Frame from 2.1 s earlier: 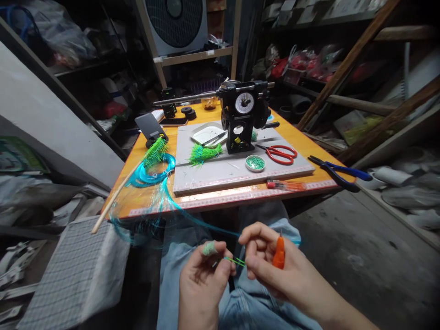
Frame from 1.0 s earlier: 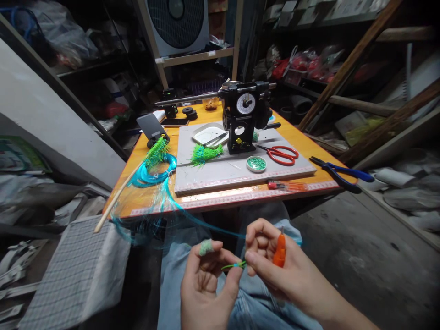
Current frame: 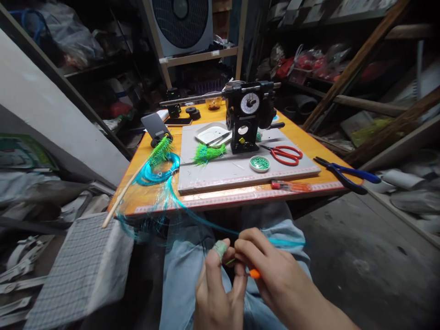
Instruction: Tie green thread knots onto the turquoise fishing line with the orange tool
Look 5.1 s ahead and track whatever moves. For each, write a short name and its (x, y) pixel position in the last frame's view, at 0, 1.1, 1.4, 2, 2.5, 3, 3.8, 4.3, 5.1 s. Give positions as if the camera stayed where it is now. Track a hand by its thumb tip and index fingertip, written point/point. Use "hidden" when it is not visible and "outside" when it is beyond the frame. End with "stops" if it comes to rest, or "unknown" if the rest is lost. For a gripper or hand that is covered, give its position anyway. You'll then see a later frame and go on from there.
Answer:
orange needle tool: (254, 273) (294, 276) (279, 269) (282, 267) (279, 269) (273, 283) (254, 266) (243, 256) (253, 265)
short green thread: (230, 261) (245, 248) (241, 245) (241, 255) (240, 260) (232, 252) (229, 250) (234, 250) (240, 260)
left hand: (233, 262)/(224, 243) (235, 253)/(240, 251) (230, 254)/(237, 257) (233, 261)/(239, 263) (236, 261)/(236, 265) (231, 248)/(227, 259) (227, 247)/(223, 260) (234, 250)/(230, 261) (236, 262)/(235, 265)
right hand: (249, 258)/(235, 265) (269, 248)/(256, 246) (257, 254)/(248, 257) (247, 262)/(245, 266) (248, 263)/(245, 270) (234, 299)/(232, 295) (243, 271)/(239, 277) (242, 262)/(234, 267) (251, 265)/(238, 261)

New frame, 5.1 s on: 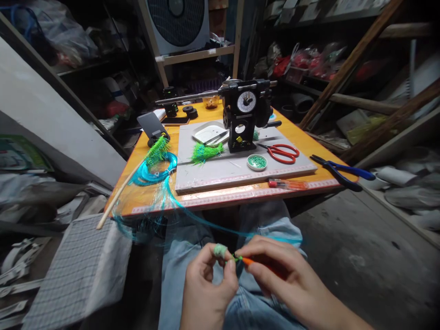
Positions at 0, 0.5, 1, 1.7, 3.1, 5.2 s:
orange needle tool: (250, 263) (259, 266) (234, 249) (234, 261) (318, 225) (296, 150)
short green thread: (238, 258) (239, 263) (225, 244) (225, 255) (233, 246) (229, 248)
blue-handled pliers: (336, 170) (336, 170) (336, 170) (336, 170) (307, 222) (355, 167)
left hand: (234, 260)/(233, 263) (232, 260)/(233, 267) (219, 247)/(219, 255) (229, 251)/(221, 265) (227, 252)/(222, 270) (229, 254)/(239, 280)
right hand: (248, 263)/(235, 260) (253, 269)/(236, 264) (240, 257)/(223, 246) (237, 263)/(227, 272) (307, 227)/(294, 217) (288, 153)/(284, 146)

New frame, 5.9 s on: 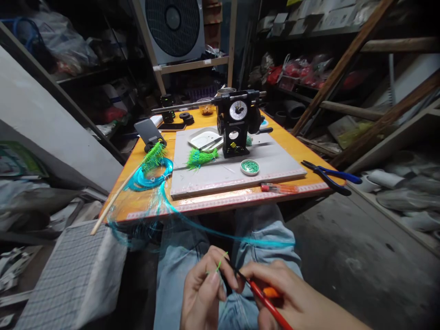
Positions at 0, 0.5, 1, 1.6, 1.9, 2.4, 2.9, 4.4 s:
orange needle tool: (271, 292) (266, 288) (278, 159) (286, 260) hidden hidden hidden hidden
short green thread: (221, 262) (221, 262) (221, 258) (226, 256) (231, 266) (232, 264) (232, 264) (229, 261)
red-handled scissors: (258, 292) (257, 291) (271, 162) (271, 158) stops
orange-red lighter: (278, 189) (278, 189) (278, 189) (270, 252) (254, 275) (256, 278) (255, 278) (258, 258)
left hand: (217, 271)/(229, 304) (218, 268)/(227, 297) (215, 263)/(225, 291) (220, 262)/(230, 288) (224, 273)/(235, 302) (225, 269)/(236, 298) (225, 271)/(236, 298) (223, 270)/(235, 294)
right hand: (253, 309)/(240, 299) (236, 309)/(240, 304) (277, 164)/(271, 158) (261, 248)/(255, 254) (240, 238)/(242, 288) (236, 241)/(239, 286) (236, 241)/(238, 286) (245, 227)/(243, 274)

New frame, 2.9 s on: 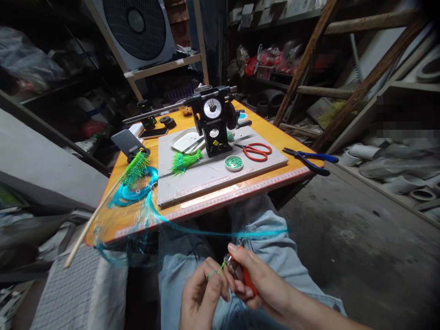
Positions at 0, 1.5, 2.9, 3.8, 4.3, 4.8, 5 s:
orange needle tool: hidden hidden (262, 219) (262, 262) (261, 297) (265, 283) (257, 284)
short green thread: (222, 266) (218, 265) hidden (217, 275) (219, 278) (222, 280) (222, 283)
orange-red lighter: (245, 276) (245, 257) (248, 211) (258, 182) stops
right hand: (226, 241)/(233, 286) (230, 226)/(235, 273) (243, 210)/(230, 205) unknown

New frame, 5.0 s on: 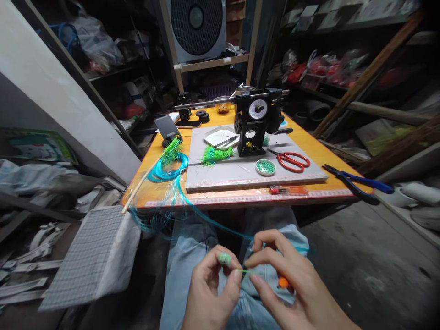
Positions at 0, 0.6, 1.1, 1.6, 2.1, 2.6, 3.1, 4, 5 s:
orange needle tool: (283, 282) (271, 282) (262, 284) (227, 279) (156, 226) (152, 190) (272, 239) (233, 260) (287, 294)
short green thread: (245, 271) (238, 267) (220, 271) (201, 276) (131, 228) hidden hidden hidden hidden
left hand: (240, 266)/(238, 274) (236, 270)/(237, 268) (226, 271)/(227, 280) (197, 273)/(191, 280) (101, 277)/(105, 268) (92, 289)/(98, 277) (222, 235)/(218, 238) (210, 231)/(208, 244) unknown
right hand: (258, 275)/(250, 274) (253, 268)/(244, 275) (242, 275)/(234, 277) (215, 276)/(203, 280) (142, 233)/(133, 237) (145, 192)/(147, 192) (251, 227)/(250, 235) (226, 250)/(218, 242) (280, 286)/(278, 295)

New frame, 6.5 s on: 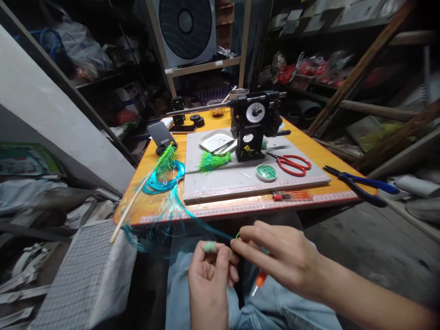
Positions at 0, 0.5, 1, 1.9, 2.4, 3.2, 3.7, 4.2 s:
orange needle tool: (261, 279) (335, 253) (324, 277) (302, 329) (316, 315) (344, 310) (325, 282) (314, 284)
short green thread: (238, 236) hidden hidden (255, 294) (264, 277) (314, 288) (299, 263) (299, 271)
left hand: (230, 245)/(227, 255) (197, 259)/(190, 264) (183, 273)/(175, 278) (236, 285)/(229, 295) (259, 283)/(251, 290) (276, 306)/(264, 280) (282, 284)/(270, 286) (279, 278)/(270, 294)
right hand: (248, 250)/(236, 248) (298, 237)/(291, 236) unknown

